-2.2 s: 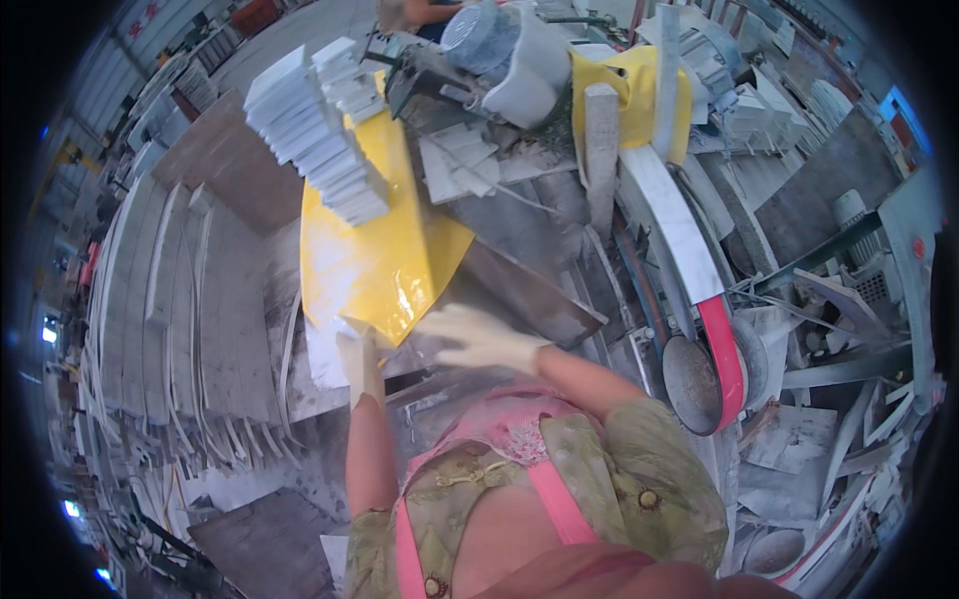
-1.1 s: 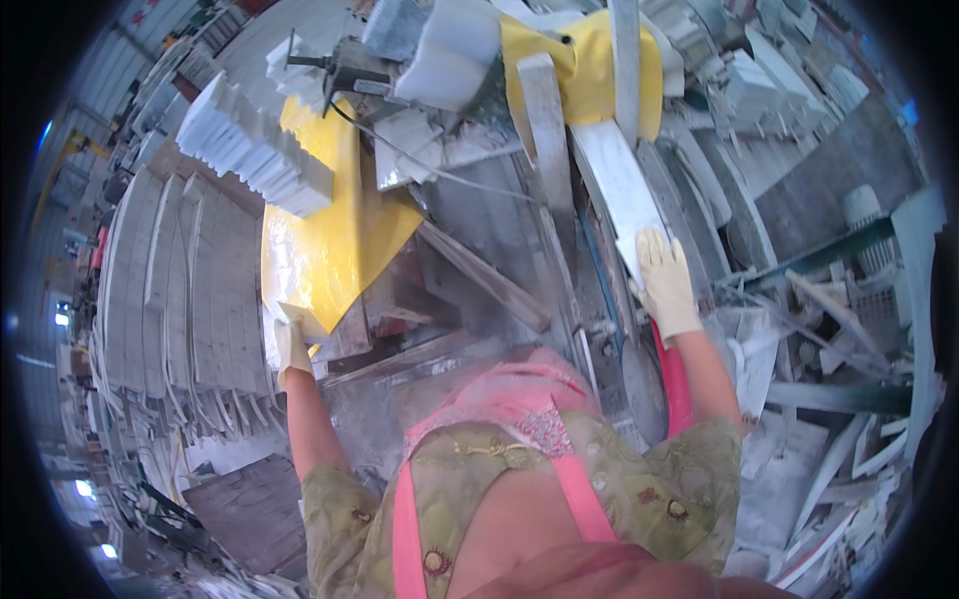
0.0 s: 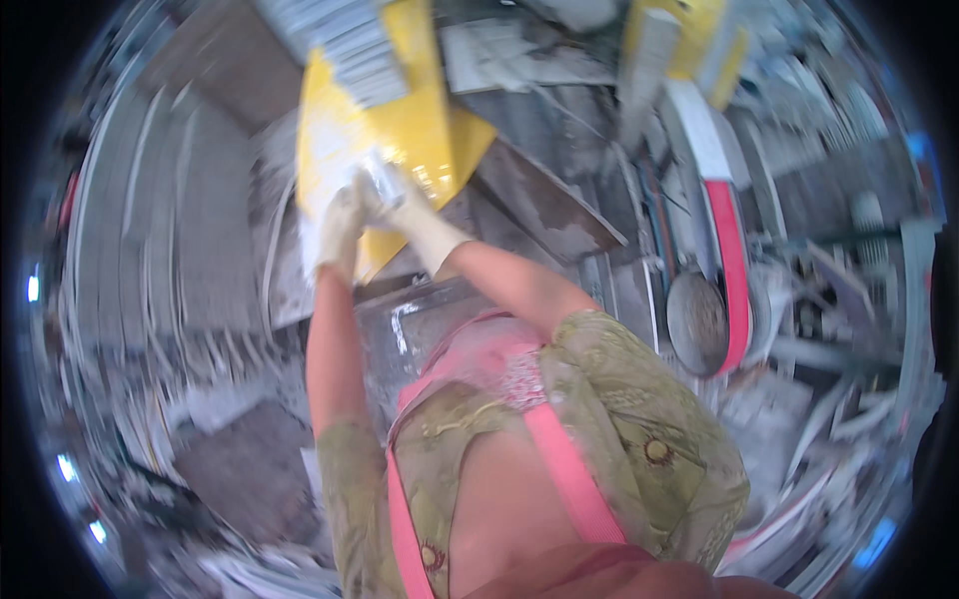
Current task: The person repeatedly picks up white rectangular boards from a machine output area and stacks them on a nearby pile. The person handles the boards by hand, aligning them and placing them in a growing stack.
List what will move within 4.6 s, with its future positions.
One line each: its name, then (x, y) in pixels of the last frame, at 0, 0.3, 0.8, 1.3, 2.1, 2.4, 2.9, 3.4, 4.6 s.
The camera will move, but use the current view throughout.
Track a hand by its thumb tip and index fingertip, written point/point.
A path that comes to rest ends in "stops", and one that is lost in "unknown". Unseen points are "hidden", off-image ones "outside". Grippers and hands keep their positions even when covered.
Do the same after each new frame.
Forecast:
small stack of white square tiles: (349, 192) (357, 186) (359, 191) (357, 202) (343, 188) (355, 189) (347, 191) (376, 181) (378, 178)
white square tile: (710, 159) (710, 159) (710, 159) (710, 159) (710, 159) (738, 269) (737, 237) (729, 215) (402, 174)
left hand: (366, 183)/(363, 183) (378, 189)/(345, 192) (362, 197)/(338, 200) (362, 195)/(339, 206) (354, 170)/(342, 177) (357, 168)/(340, 179) (358, 168)/(345, 170) (388, 171)/(363, 184) (409, 174)/(374, 184)
right hand: (358, 188)/(375, 162) (409, 217)/(402, 180) (676, 121)/(686, 109) (657, 111)/(669, 91) (721, 228)/(729, 202) (706, 286)/(724, 243) (718, 244)/(726, 217) (716, 215)/(729, 194) (409, 219)/(391, 181)

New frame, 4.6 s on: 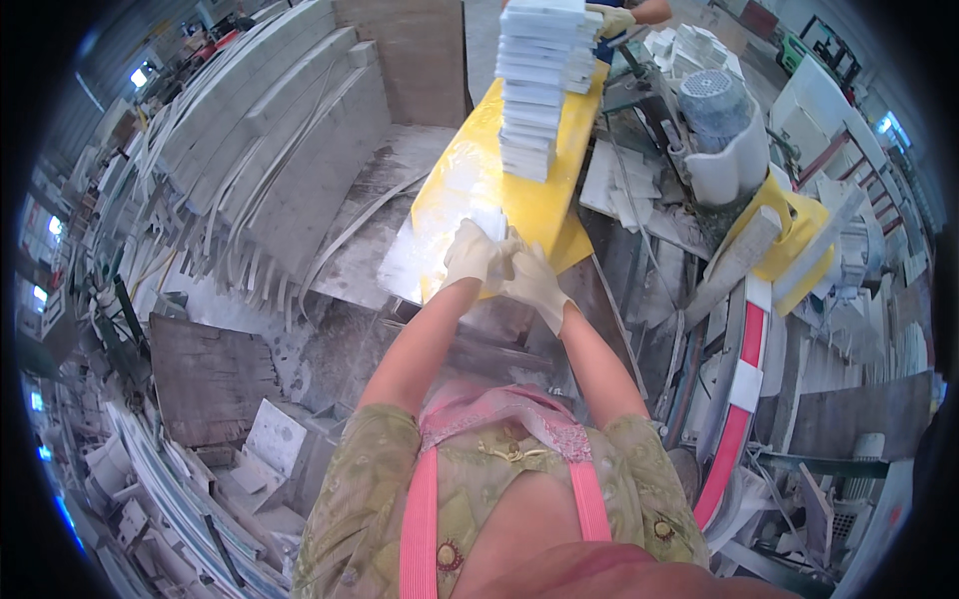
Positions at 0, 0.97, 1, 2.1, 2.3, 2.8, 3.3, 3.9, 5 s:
white square tile: (745, 386) (742, 391) (742, 390) (743, 397) (743, 400) (741, 406) (740, 412) (735, 424) (730, 447)
left hand: (511, 246)/(479, 236) (502, 241)/(467, 234) (503, 240)/(468, 234) (509, 241)/(486, 238) (511, 239)/(488, 238) (511, 240)/(488, 237) (502, 256)/(505, 251) (506, 242)/(473, 234) (507, 255)/(458, 235)
right hand: (490, 281)/(494, 242) (733, 386)/(754, 383) (733, 387)/(754, 384) (743, 391)/(756, 394) (744, 395)/(756, 396) (740, 400)/(753, 402) (738, 407)/(753, 406) (726, 420)/(745, 417) (724, 441)/(743, 440)

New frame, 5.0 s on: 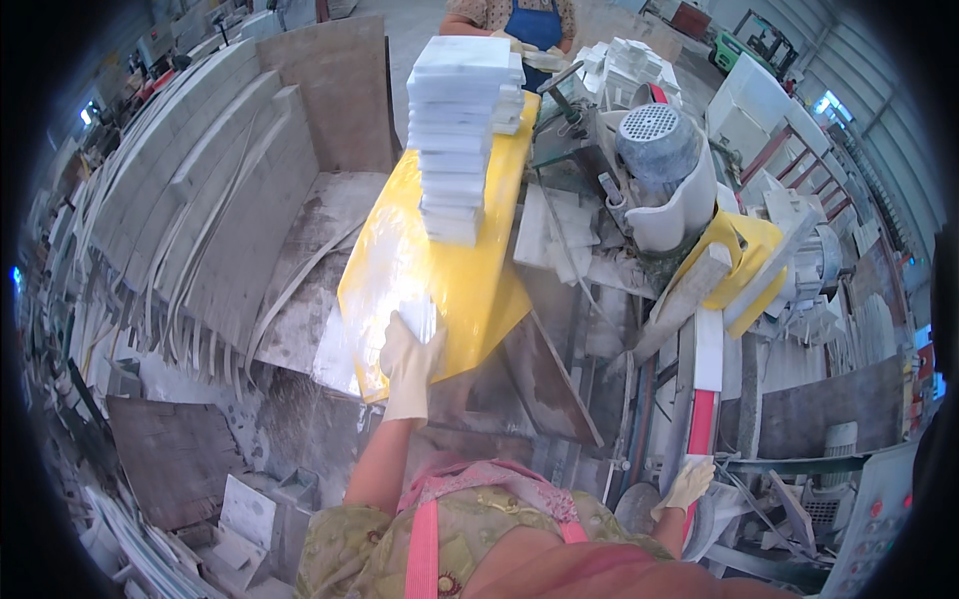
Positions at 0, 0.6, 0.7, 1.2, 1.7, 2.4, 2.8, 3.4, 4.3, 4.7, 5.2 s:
small stack of white square tiles: (417, 323) (410, 330) (411, 331) (415, 336) (414, 333) (407, 319) (403, 314) hidden hidden hidden (383, 320)
white square tile: (695, 470) (691, 484) (691, 484) (692, 492) (690, 497) (683, 495) (679, 500) (683, 480) (689, 458) (702, 436) (689, 421)
left hand: (442, 333)/(390, 315) (437, 340)/(385, 320) (436, 342)/(385, 321) (438, 348)/(385, 324) (439, 345)/(386, 323) (429, 328)/(380, 306) (419, 319)/(385, 303) unknown
right hand: (689, 464)/(708, 458) (680, 476)/(702, 471) (680, 478)/(702, 473) (680, 487)/(706, 478) (678, 492)/(704, 481) (674, 488)/(700, 483) (652, 518)/(690, 496) (665, 495)/(694, 469) (679, 466)/(697, 452) (685, 439)/(703, 418) (676, 438)/(693, 409)

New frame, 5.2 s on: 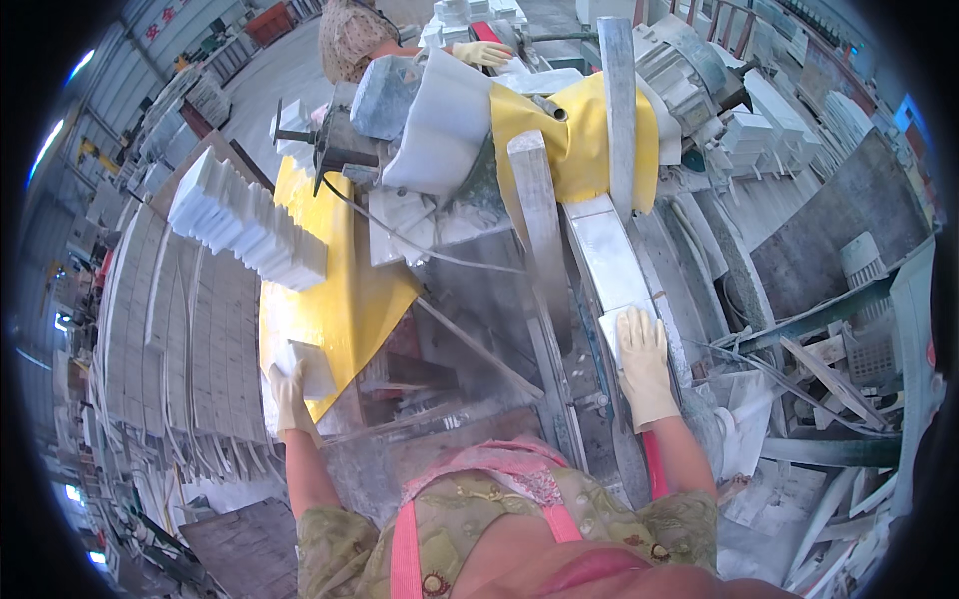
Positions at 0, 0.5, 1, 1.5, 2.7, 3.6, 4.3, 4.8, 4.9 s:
white square tile: (631, 331) (631, 335) (634, 341) (636, 346) (641, 361) (339, 330) hidden hidden hidden
white square tile: (622, 285) (622, 285) (622, 285) (622, 285) (622, 285) (622, 285) (622, 285) (634, 333) (634, 335)
left hand: (302, 360)/(280, 358) (301, 363)/(282, 359) (301, 362)/(280, 359) (302, 362)/(282, 357) (302, 360)/(283, 356) (312, 354)/(298, 355) (318, 355)/(298, 351) (307, 352)/(288, 345) (306, 351)/(284, 344)
right hand: (625, 355)/(625, 316) (627, 349)/(625, 316) (628, 356)/(627, 322) (630, 362)/(628, 328) (634, 382)/(636, 342) (330, 334)/(343, 323) (459, 350)/(455, 321) (624, 355)/(624, 314) (625, 346)/(626, 311)

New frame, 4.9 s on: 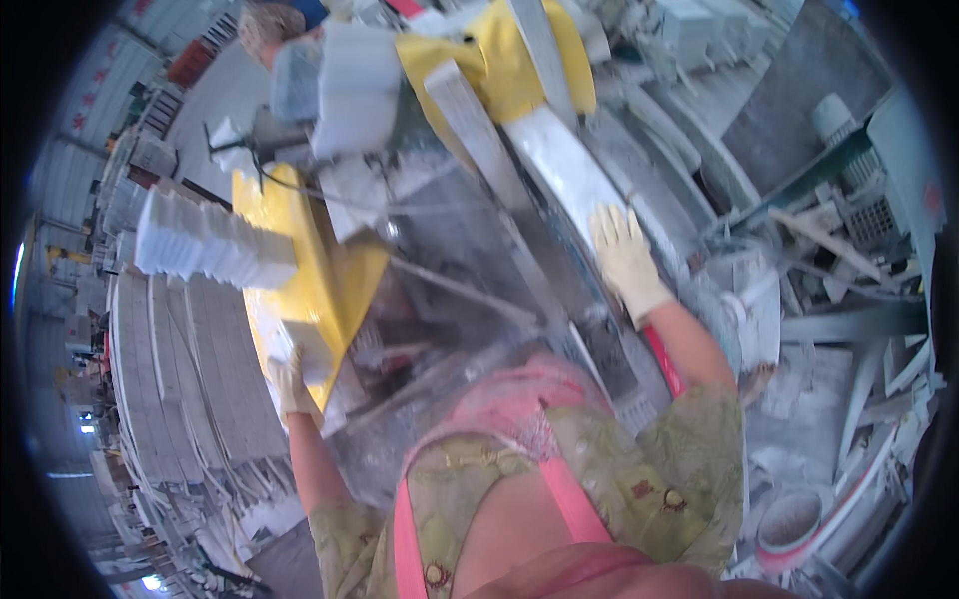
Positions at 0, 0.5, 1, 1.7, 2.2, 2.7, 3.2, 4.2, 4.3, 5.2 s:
small stack of white square tiles: (297, 350) (298, 351) (303, 336) (301, 332) (302, 328) (310, 326) (307, 343) (310, 359) stops
white square tile: (613, 237) (602, 209) (599, 178) (308, 326) (336, 332) hidden hidden hidden hidden hidden
left hand: (299, 344)/(279, 345) (305, 339)/(285, 345) (316, 330)/(293, 345) (315, 328)/(294, 343) (314, 323)/(291, 339) (328, 332)/(282, 335) (310, 359)/(265, 367) (279, 381)/(290, 367) (283, 383)/(291, 367) (325, 382)/(263, 366)
right hand: (605, 249)/(596, 213) (595, 228)/(585, 194) (598, 192)/(600, 160) (308, 333)/(309, 312) (339, 353)/(330, 311) (333, 349)/(335, 336) (333, 310)/(309, 310) (288, 326)/(291, 333) (287, 326)/(290, 333) (319, 343)/(312, 326)

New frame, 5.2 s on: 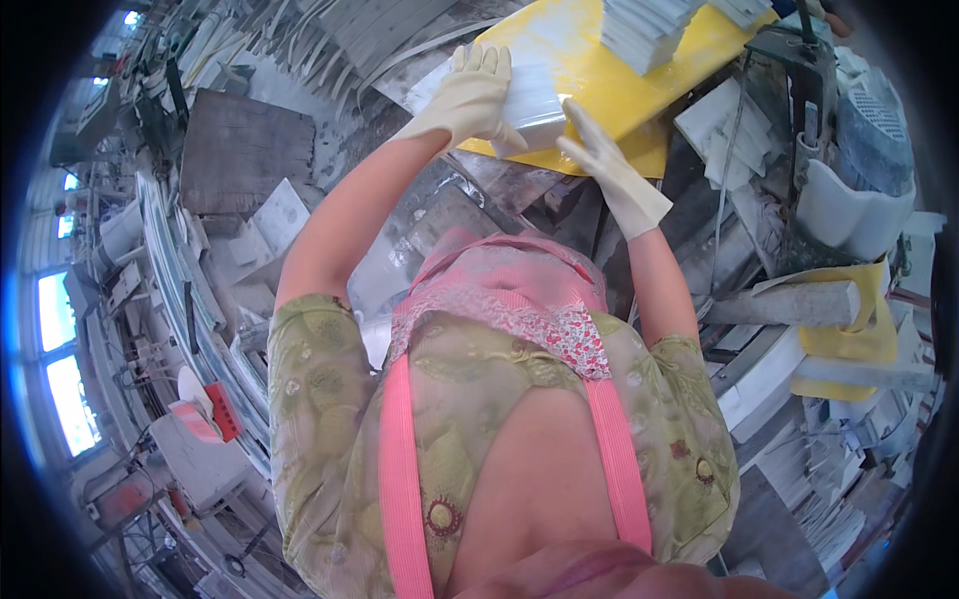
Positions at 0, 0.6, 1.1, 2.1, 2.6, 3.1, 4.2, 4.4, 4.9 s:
small stack of white square tiles: (524, 109) (524, 109) (521, 107) (524, 100) (374, 80) (270, 52) outside outside outside
left hand: (510, 141)/(499, 47) (518, 133)/(506, 53) (507, 122)/(504, 58) (523, 117)/(509, 72) (353, 79)/(374, 73) (259, 48)/(273, 48) outside stops
right hand: (561, 126)/(569, 100) (555, 105)/(554, 96) (537, 115)/(554, 91) (567, 160)/(590, 135) (359, 106)/(392, 66) (331, 68)/(340, 59) (383, 52)/(393, 61) (384, 47)/(394, 54) outside

